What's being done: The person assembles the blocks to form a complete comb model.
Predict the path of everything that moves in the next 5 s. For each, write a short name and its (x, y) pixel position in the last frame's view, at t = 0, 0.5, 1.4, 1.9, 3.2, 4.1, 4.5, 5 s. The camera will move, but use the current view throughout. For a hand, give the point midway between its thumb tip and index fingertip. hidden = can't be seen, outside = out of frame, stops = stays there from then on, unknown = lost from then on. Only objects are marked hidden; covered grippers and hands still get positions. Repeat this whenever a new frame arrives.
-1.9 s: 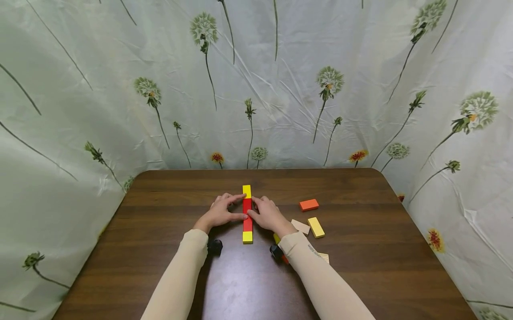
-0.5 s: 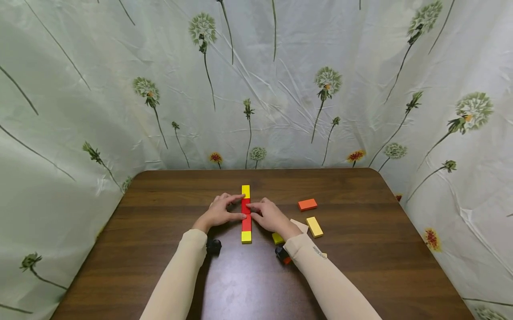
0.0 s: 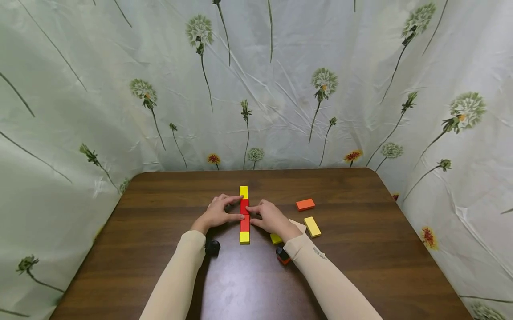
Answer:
orange block: (305, 204) (305, 204) (305, 205) (305, 205) (303, 204) (299, 202) (289, 207) (273, 221)
right hand: (245, 216) (246, 216) (287, 201) (304, 204) (305, 209) (301, 206) (290, 211) (275, 228)

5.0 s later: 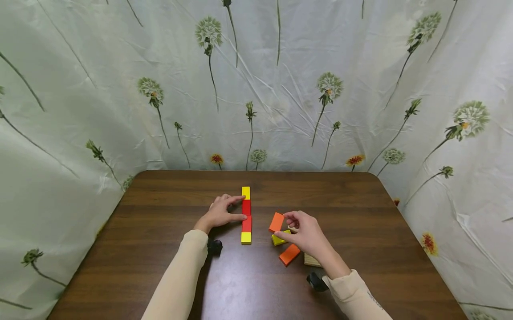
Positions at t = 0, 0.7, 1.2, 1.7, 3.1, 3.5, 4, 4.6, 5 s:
orange block: (277, 222) (254, 254) (247, 262) (245, 260) (246, 253) stops
right hand: (278, 229) (255, 258) (248, 266) (246, 265) (246, 256) (246, 256) (250, 257) (278, 248) (287, 245)

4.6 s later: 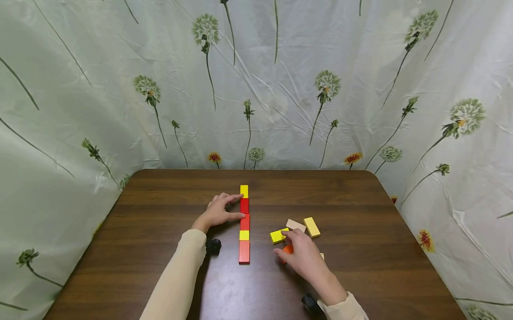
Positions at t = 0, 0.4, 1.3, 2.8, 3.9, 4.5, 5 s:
bright yellow block: (281, 236) (280, 236) (274, 235) (270, 235) (249, 275) (245, 278) (244, 276)
right hand: (276, 246) (285, 243) (275, 239) (271, 241) (250, 282) (247, 283) (245, 280)

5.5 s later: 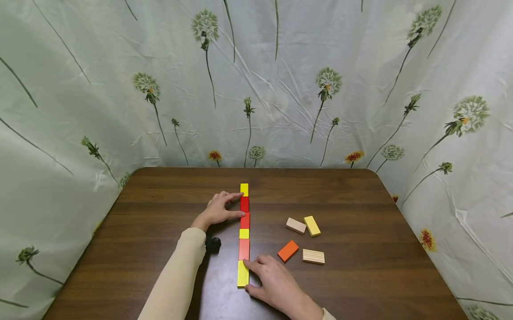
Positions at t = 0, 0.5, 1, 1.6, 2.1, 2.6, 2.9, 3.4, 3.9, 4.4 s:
orange block: (288, 251) (288, 251) (288, 251) (288, 251) (288, 250) (288, 249) (285, 249) (278, 244) (275, 242) (274, 236)
right hand: (243, 277) (243, 276) (257, 267) (292, 250) (293, 249) (290, 249) (287, 248) (283, 247) (282, 246) (281, 241)

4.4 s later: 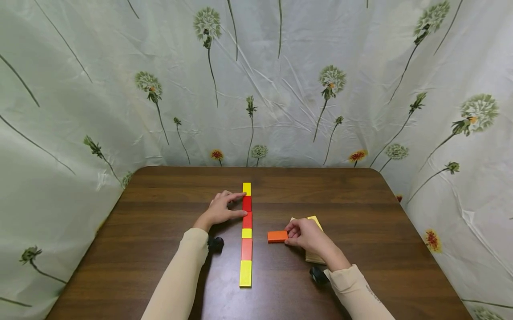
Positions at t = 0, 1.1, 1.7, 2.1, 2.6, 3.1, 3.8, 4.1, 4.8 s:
orange block: (277, 236) (274, 198) (267, 191) (264, 188) (263, 186) stops
right hand: (284, 241) (278, 201) (272, 194) (270, 190) (268, 188) (265, 187) (267, 189) (274, 192) (287, 204)

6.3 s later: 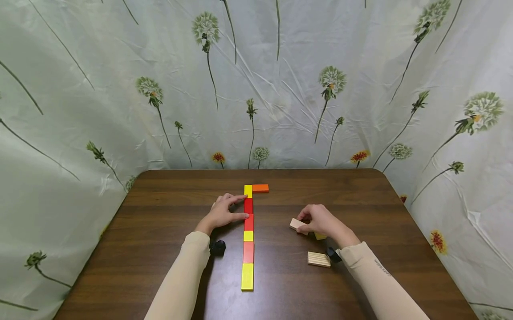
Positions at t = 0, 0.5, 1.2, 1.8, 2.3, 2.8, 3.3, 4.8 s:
pale wooden block: (299, 226) (296, 224) (294, 222) (289, 218) (277, 204) (267, 203) (262, 201) (261, 200)
right hand: (296, 229) (294, 226) (296, 227) (294, 222) (282, 209) (271, 205) (267, 203) (265, 201)

